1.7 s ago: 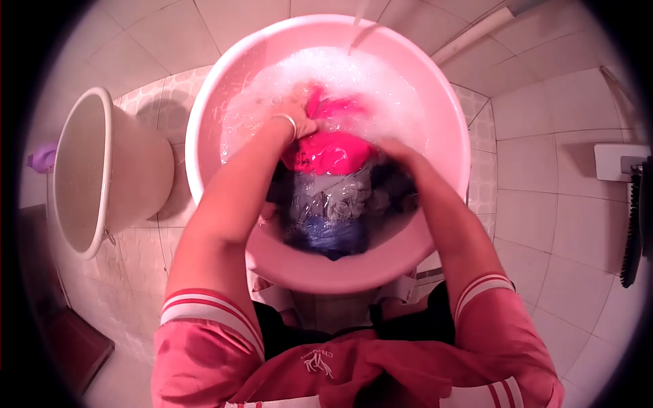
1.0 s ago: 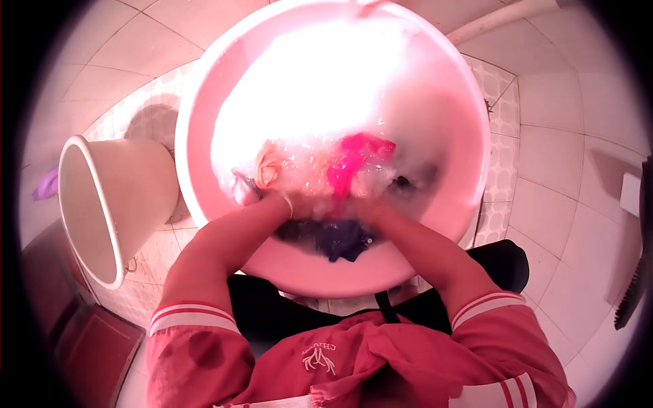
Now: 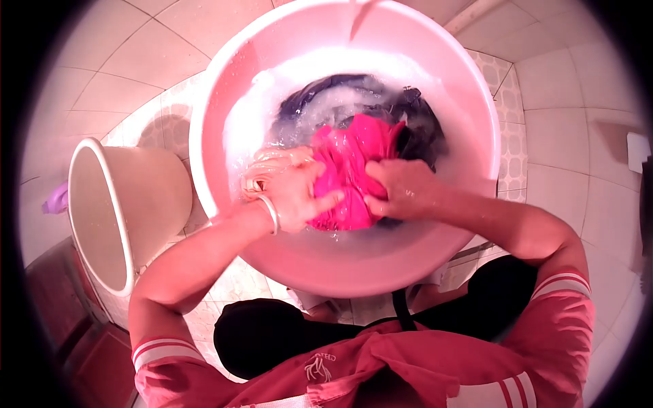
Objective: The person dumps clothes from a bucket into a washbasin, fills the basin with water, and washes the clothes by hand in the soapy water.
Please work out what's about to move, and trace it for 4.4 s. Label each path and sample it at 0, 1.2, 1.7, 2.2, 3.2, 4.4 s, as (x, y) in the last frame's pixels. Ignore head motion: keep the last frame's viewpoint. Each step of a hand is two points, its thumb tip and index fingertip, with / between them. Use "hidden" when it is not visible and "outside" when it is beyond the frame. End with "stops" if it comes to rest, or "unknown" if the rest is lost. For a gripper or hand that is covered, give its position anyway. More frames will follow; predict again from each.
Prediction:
bright pink garment: (350, 173) (393, 127) (367, 199) (385, 156) (403, 240) (304, 198)
dark navy garment: (403, 117) (447, 136) (421, 149) (420, 136) (401, 137) (417, 220)
blue garment: (519, 197) (519, 197) (519, 197) (519, 197) (519, 197) (464, 206)
gray garment: (342, 105) (342, 105) (342, 105) (342, 105) (342, 105) (396, 128)
peach garment: (267, 171) (429, 131) (485, 222) (509, 283) stops
left hand: (334, 188)/(328, 158) (332, 121)/(284, 94) (387, 165)/(396, 176) (349, 186)/(339, 185) (398, 181)/(403, 183) (413, 177)/(417, 183)
right hand: (371, 201)/(379, 180) (424, 108)/(432, 71) (336, 166)/(351, 148) (388, 98)/(386, 86) (402, 105)/(415, 88) (422, 111)/(424, 101)

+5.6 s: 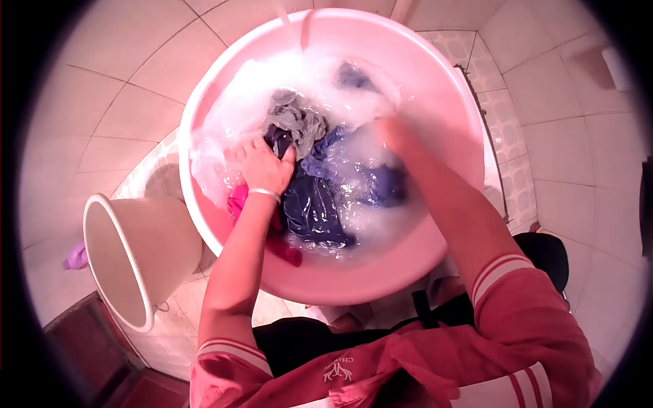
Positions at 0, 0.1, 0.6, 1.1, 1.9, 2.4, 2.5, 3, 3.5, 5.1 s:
bright pink garment: (245, 209) (245, 209) (245, 209) (245, 209) (245, 209) (252, 249) (265, 249) (142, 296) (237, 198) (231, 278)
dark navy garment: (311, 204) (309, 210) (329, 246) (341, 250) (347, 246) stops
blue garment: (357, 168) (358, 177) (368, 196) (376, 185) (373, 209) (395, 187) (401, 153) stops
gray garment: (298, 120) (305, 119) (314, 164) (327, 169) (348, 176) hidden hidden hidden hidden hidden
left hand: (285, 142)/(257, 126) (296, 146)/(268, 143) (329, 215)/(321, 204) (336, 231)/(326, 223) (321, 213)/(320, 183) (262, 230)/(245, 208) (268, 234)/(251, 213) (201, 187)/(194, 181) (212, 112)/(199, 116) (197, 231)/(194, 220)
right hand: (366, 128)/(372, 120) (362, 141)/(367, 135) (373, 154)/(385, 146) (406, 146)/(402, 150) (353, 187)/(345, 169) (347, 186)/(345, 175) (329, 172)/(327, 157) (331, 224)/(328, 217) (290, 186)/(292, 194) unknown

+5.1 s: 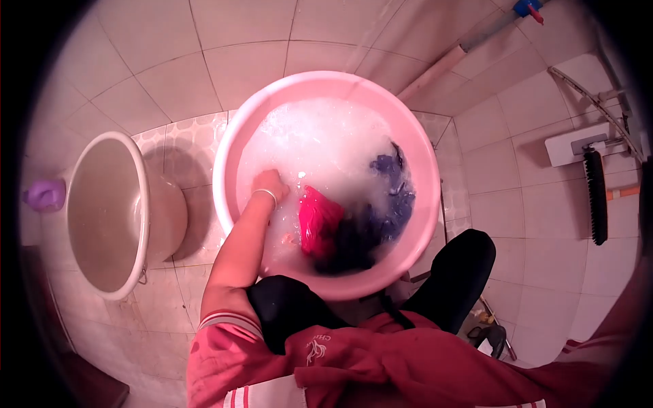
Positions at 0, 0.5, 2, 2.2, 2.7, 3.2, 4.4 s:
bright pink garment: (318, 219) (323, 199) (347, 146) (340, 168) (347, 170) (338, 159) (342, 185)
left hand: (281, 185)/(274, 178) (334, 164)/(329, 170) (339, 147)/(345, 146) (335, 142)/(340, 145) (317, 149)/(327, 147) (298, 141)/(289, 136) (305, 150)/(314, 156)
right hand: outside (350, 218)/(345, 191) (342, 157)/(342, 156) (351, 135)/(350, 137) (326, 173)/(325, 166) (369, 162)/(373, 164) (333, 164)/(329, 160)

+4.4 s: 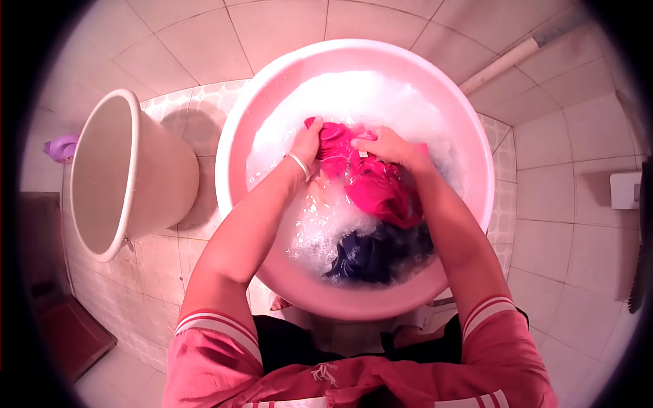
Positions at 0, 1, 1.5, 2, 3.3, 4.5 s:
bright pink garment: (367, 173) (373, 202) (509, 43) hidden (560, 204) (386, 193)
left hand: (319, 118)/(332, 128) (350, 155)/(339, 137) unknown
right hand: (355, 141)/(352, 136) (381, 145)/(389, 130) unknown

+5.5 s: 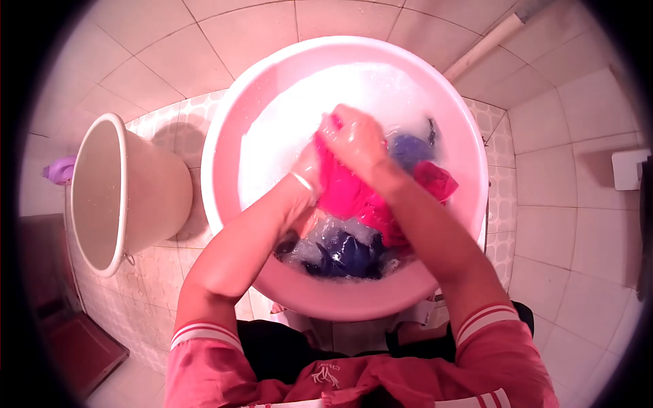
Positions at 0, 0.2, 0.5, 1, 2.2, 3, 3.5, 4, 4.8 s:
bright pink garment: (362, 194) (356, 151) (363, 174) (382, 176) (393, 226) (446, 170) (413, 184) (420, 198) (436, 194)
left hand: (330, 124)/(351, 130) (288, 80)/(295, 91) (326, 139)/(325, 131) (336, 129)/(349, 137) (369, 245)/(359, 238) (351, 142)/(338, 95) (381, 114)/(380, 117) (409, 119)/(416, 123) (400, 110)/(410, 123)
right hand: (327, 119)/(337, 124) (401, 85)/(412, 84) (381, 124)/(381, 116) (403, 125)/(401, 127) (420, 186)/(418, 176) (509, 106)/(498, 80) (444, 116)/(438, 107) (422, 102)/(421, 110) (406, 151)/(408, 148)

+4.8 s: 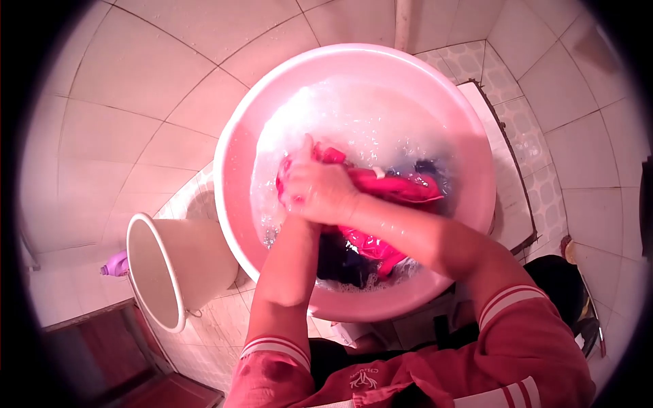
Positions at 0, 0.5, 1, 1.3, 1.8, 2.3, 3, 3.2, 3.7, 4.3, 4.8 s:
bright pink garment: (367, 204) (361, 193) (372, 209) (373, 182) (378, 221) (363, 232) (388, 258) (365, 249) (311, 199) (301, 235) (316, 198)
left hand: (308, 140)/(325, 145) (308, 136)/(306, 132) (314, 122)/(334, 115) (309, 119)/(319, 124) (323, 142)/(335, 139) (323, 175)/(319, 167) (347, 264)/(346, 258) (313, 236)/(315, 226) (236, 160)/(249, 152) (253, 168)/(263, 163) (264, 153)/(271, 148)
right hand: (297, 192)/(300, 187) (352, 126)/(357, 119) (297, 157)/(310, 153) (374, 89)/(378, 88) (313, 167)/(317, 160) (379, 201)/(378, 195) (396, 223)/(398, 218) (361, 195)/(367, 189) (305, 111)/(312, 93) (242, 208)/(244, 202) (311, 123)/(321, 108)

